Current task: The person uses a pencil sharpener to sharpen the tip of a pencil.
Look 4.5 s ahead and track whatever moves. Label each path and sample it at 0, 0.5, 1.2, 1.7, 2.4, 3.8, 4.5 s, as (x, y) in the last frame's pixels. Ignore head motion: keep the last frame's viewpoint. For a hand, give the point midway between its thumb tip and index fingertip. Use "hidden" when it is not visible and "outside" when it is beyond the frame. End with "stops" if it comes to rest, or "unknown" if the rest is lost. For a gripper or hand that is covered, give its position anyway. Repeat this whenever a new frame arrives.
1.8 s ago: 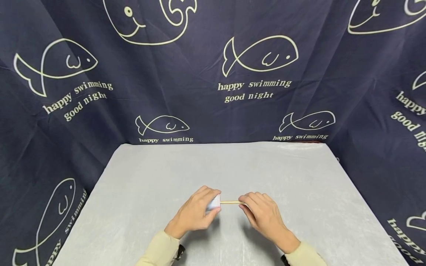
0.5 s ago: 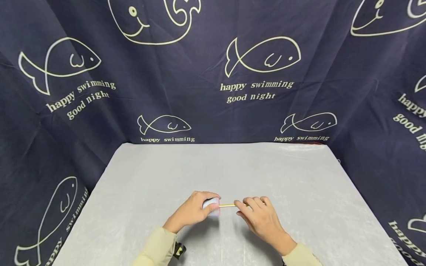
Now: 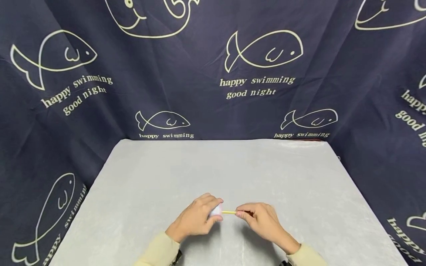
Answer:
light blue and pink pencil sharpener: (215, 211) (211, 206) (211, 210) (212, 207) (215, 212) (218, 204) (214, 201)
yellow pencil: (235, 213) (232, 208) (231, 212) (234, 210) (234, 209) (238, 207) (236, 203)
left hand: (227, 209) (222, 205) (225, 208) (224, 206) (226, 209) (231, 202) (226, 199)
right hand: (238, 214) (238, 209) (236, 213) (239, 214) (237, 210) (241, 210) (245, 204)

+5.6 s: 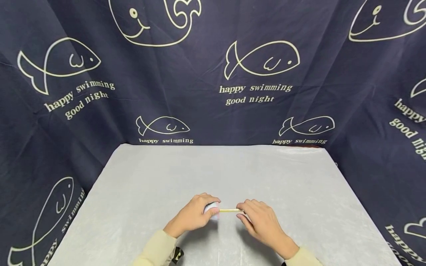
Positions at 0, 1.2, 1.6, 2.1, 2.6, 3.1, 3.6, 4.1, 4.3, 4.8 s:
light blue and pink pencil sharpener: (212, 209) (213, 212) (213, 215) (216, 221) (209, 214) (214, 218) (213, 216) (212, 217) (215, 219) (220, 223)
yellow pencil: (233, 211) (235, 213) (235, 216) (235, 224) (232, 215) (235, 219) (235, 217) (235, 217) (237, 219) (238, 223)
left hand: (225, 207) (226, 210) (227, 212) (230, 221) (224, 211) (228, 217) (226, 213) (227, 212) (230, 215) (233, 221)
right hand: (240, 212) (241, 216) (242, 218) (241, 229) (241, 217) (242, 223) (241, 219) (243, 218) (243, 221) (243, 228)

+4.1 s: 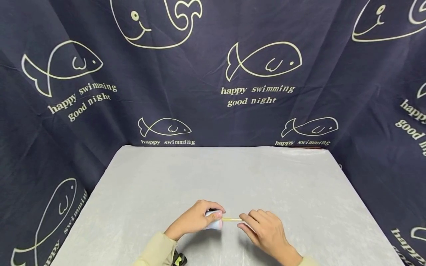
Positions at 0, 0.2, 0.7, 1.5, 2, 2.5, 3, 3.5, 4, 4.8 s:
light blue and pink pencil sharpener: (213, 219) (216, 221) (221, 225) (214, 215) (217, 223) (211, 215) (220, 222) (214, 218) (213, 218) (209, 216)
left hand: (228, 214) (231, 218) (234, 223) (229, 214) (229, 221) (225, 210) (233, 220) (228, 218) (227, 217) (223, 213)
right hand: (244, 221) (244, 224) (244, 230) (241, 218) (242, 224) (241, 217) (242, 229) (242, 224) (241, 221) (240, 217)

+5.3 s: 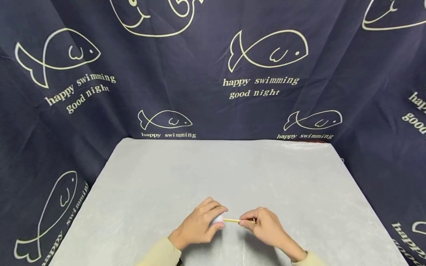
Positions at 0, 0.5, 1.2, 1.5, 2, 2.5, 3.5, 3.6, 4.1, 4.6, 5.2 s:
light blue and pink pencil sharpener: (217, 219) (214, 212) (214, 210) (218, 215) (215, 210) (216, 211) (214, 211) (214, 211) (216, 212) (219, 216) (216, 209)
yellow pencil: (238, 221) (236, 213) (236, 210) (237, 216) (237, 212) (238, 212) (238, 212) (238, 213) (239, 214) (240, 216) (238, 208)
left hand: (231, 218) (229, 209) (228, 209) (231, 214) (229, 208) (230, 209) (228, 210) (229, 212) (232, 216) (232, 217) (229, 210)
right hand: (241, 226) (243, 217) (241, 212) (242, 220) (244, 214) (244, 215) (247, 214) (247, 214) (248, 214) (245, 219) (247, 211)

